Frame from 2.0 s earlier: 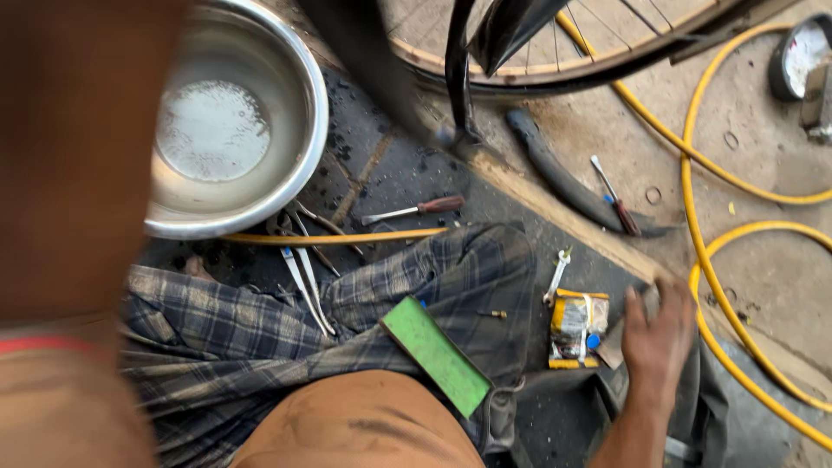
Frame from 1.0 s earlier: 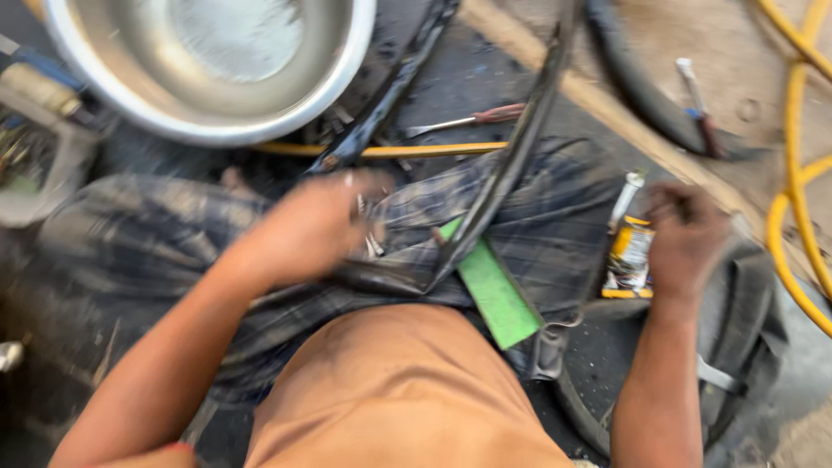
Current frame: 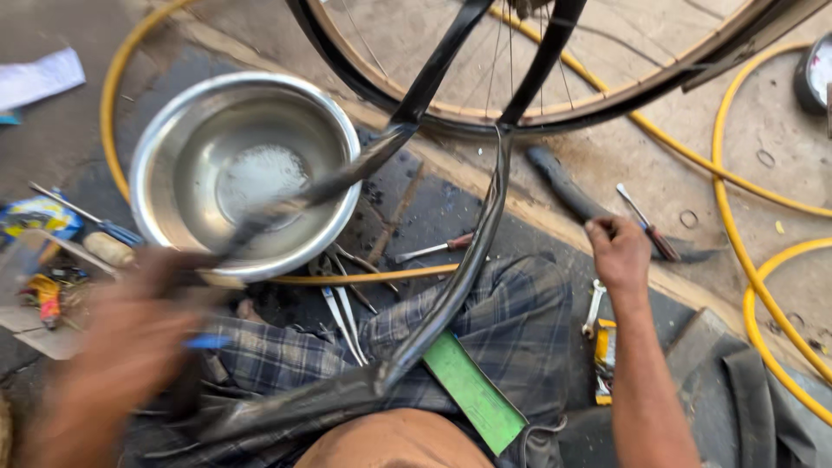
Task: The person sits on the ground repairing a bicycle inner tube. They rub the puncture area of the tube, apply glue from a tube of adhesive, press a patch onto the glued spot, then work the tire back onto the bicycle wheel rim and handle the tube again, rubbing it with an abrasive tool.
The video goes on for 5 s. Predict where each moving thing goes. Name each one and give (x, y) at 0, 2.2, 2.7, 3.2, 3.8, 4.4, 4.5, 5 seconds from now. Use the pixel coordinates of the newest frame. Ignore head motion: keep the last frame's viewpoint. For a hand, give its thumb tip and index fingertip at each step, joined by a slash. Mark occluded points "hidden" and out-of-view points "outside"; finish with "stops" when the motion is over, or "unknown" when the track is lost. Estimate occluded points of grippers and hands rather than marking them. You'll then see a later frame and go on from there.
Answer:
black rubber inner tube: (416, 344) (446, 6) (467, 11) (465, 16) outside outside outside outside
bicycle wheel with black tire: (533, 45) outside outside outside outside outside outside outside
left hand: (219, 304)/(192, 270) outside outside outside outside outside outside outside

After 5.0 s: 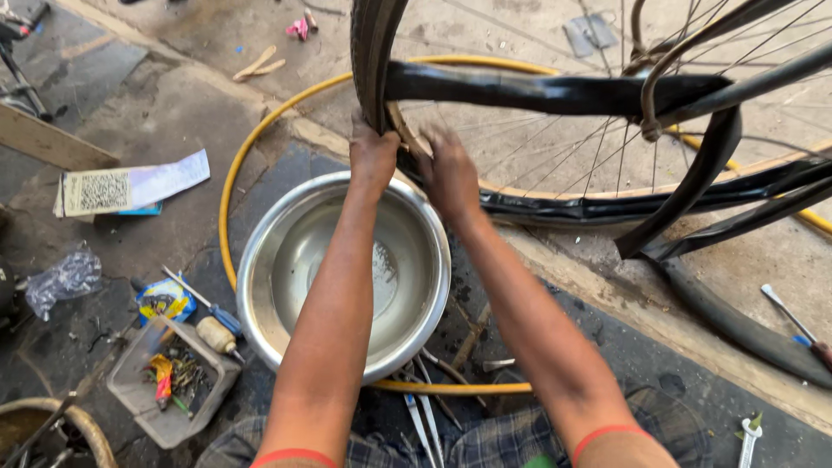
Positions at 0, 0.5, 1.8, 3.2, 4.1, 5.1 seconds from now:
black rubber inner tube: (566, 94) (548, 96) (567, 95) (545, 101) (563, 97) (563, 99)
bicycle wheel with black tire: (637, 91) (642, 85) (638, 92) (573, 122) (639, 110) (642, 96)
left hand: (396, 115)/(380, 86) (406, 124)/(394, 125) (391, 115)/(382, 108) (397, 120)/(382, 95) (407, 132)/(391, 122) (403, 129)/(381, 118)
right hand: (411, 151)/(413, 120) (398, 120)/(416, 122) (397, 148)/(415, 129) (337, 265)/(340, 244) (418, 121)/(418, 115) (404, 102)/(406, 116)

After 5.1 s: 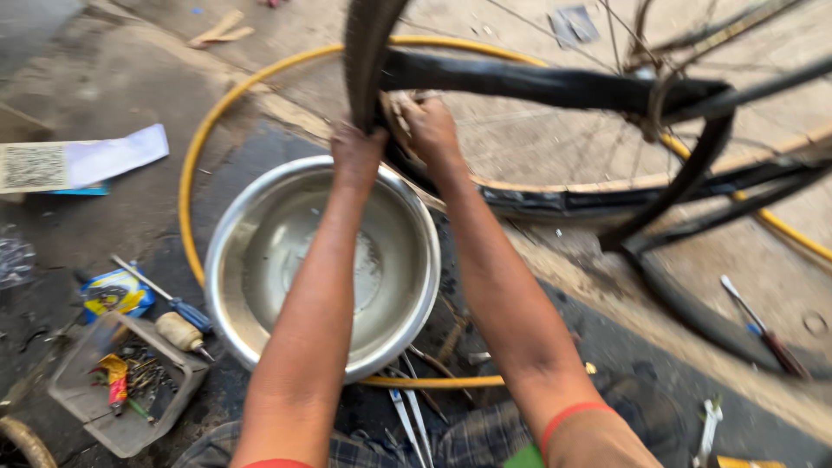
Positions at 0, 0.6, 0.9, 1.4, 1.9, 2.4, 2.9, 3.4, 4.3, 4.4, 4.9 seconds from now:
black rubber inner tube: (559, 88) (559, 84) (561, 83) (569, 84) (528, 95) outside (578, 167) (540, 198) (667, 181) (676, 178) (627, 7)
bicycle wheel with black tire: (637, 91) (638, 88) (641, 85) (630, 92) (642, 64) (674, 44) (618, 94) (583, 139) (609, 99) (616, 93) (652, 52)
left hand: (392, 111)/(369, 98) (393, 108)/(367, 86) (391, 108)/(366, 90) (400, 124)/(401, 109) (425, 136)/(411, 97) (404, 26)/outside (399, 52)/outside (424, 94)/(378, 74) (416, 131)/(402, 94) (422, 131)/(413, 109) (418, 120)/(397, 109)
right hand: (395, 81)/(396, 97) (413, 114)/(415, 97) (415, 121)/(421, 97) (457, 215)/(460, 185) (453, 194)/(458, 196) (369, 107)/(359, 52) (736, 172)/(716, 172) outside (409, 211)/(419, 161) (408, 213)/(416, 166) (826, 9)/outside

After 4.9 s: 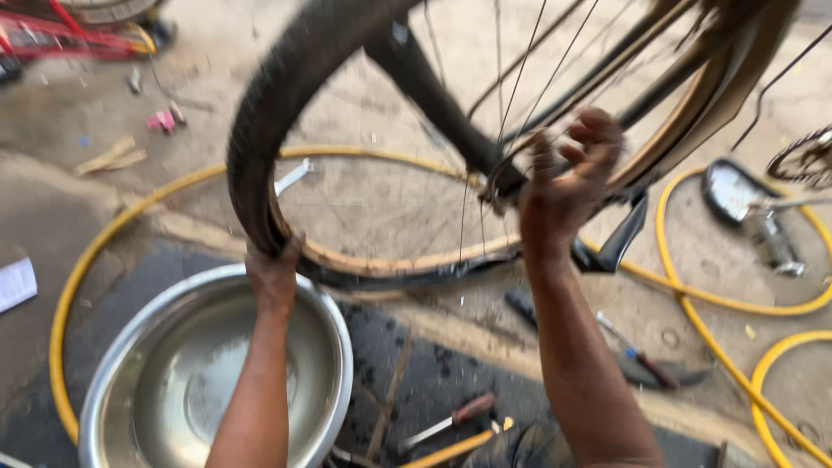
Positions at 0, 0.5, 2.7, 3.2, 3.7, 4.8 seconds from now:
black rubber inner tube: (455, 127) (486, 123) (473, 227) (460, 255) (457, 251) (493, 248)
bicycle wheel with black tire: (481, 156) (485, 132) hidden hidden (472, 188) (473, 149)
left hand: (305, 226)/(284, 219) (310, 180)/(271, 182) unknown
right hand: (555, 134)/(581, 127) (562, 102)/(542, 102) (619, 205)/(578, 215) (570, 181)/(599, 177) (318, 280)/(324, 232) (275, 259)/(259, 244)

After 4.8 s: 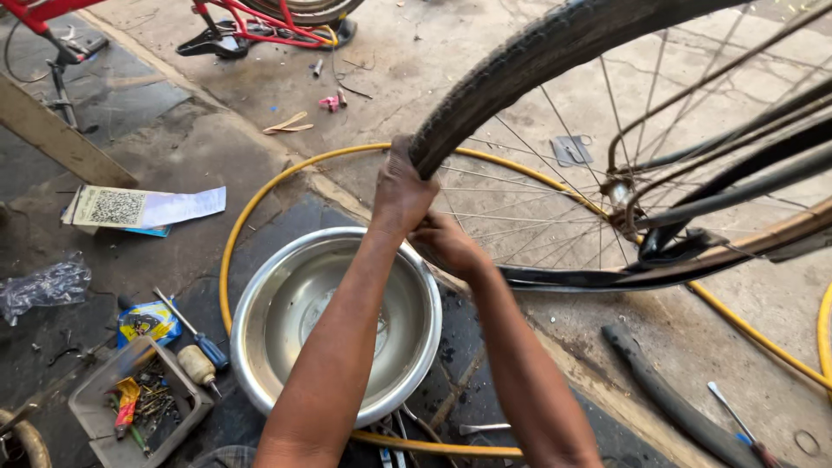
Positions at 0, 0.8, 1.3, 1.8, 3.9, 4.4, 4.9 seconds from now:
black rubber inner tube: (611, 276) (560, 277) (563, 290) (496, 241) (549, 259) (552, 255) (534, 257)
bicycle wheel with black tire: (618, 175) (623, 186) (599, 194) (623, 189) (571, 235) (576, 234) (578, 235)
left hand: (433, 175)/(413, 143) (433, 204)/(393, 191) (428, 221)/(404, 208) (506, 89)/(470, 71) (368, 168)/(338, 170) (370, 172)/(342, 174) (385, 172)/(356, 174)
right hand: (409, 233)/(399, 218) (614, 246)/(600, 247) (621, 232)/(600, 245) (633, 238)/(613, 247) (444, 311)/(478, 277) (492, 253)/(500, 235) (403, 254)/(415, 222)

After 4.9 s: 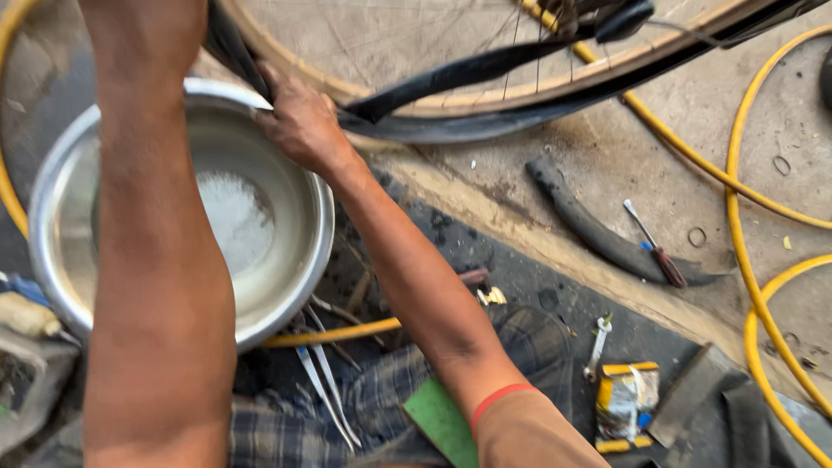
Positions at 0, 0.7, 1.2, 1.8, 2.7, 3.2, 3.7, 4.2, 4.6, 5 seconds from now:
black rubber inner tube: (435, 82) (459, 66) (395, 99) (483, 75) (503, 72) (502, 71) (515, 83) (528, 74) (522, 78) (513, 80)
bicycle wheel with black tire: (494, 39) outside outside outside outside outside outside outside outside outside
right hand: (242, 108)/(248, 49) (232, 50)/outside outside outside unknown

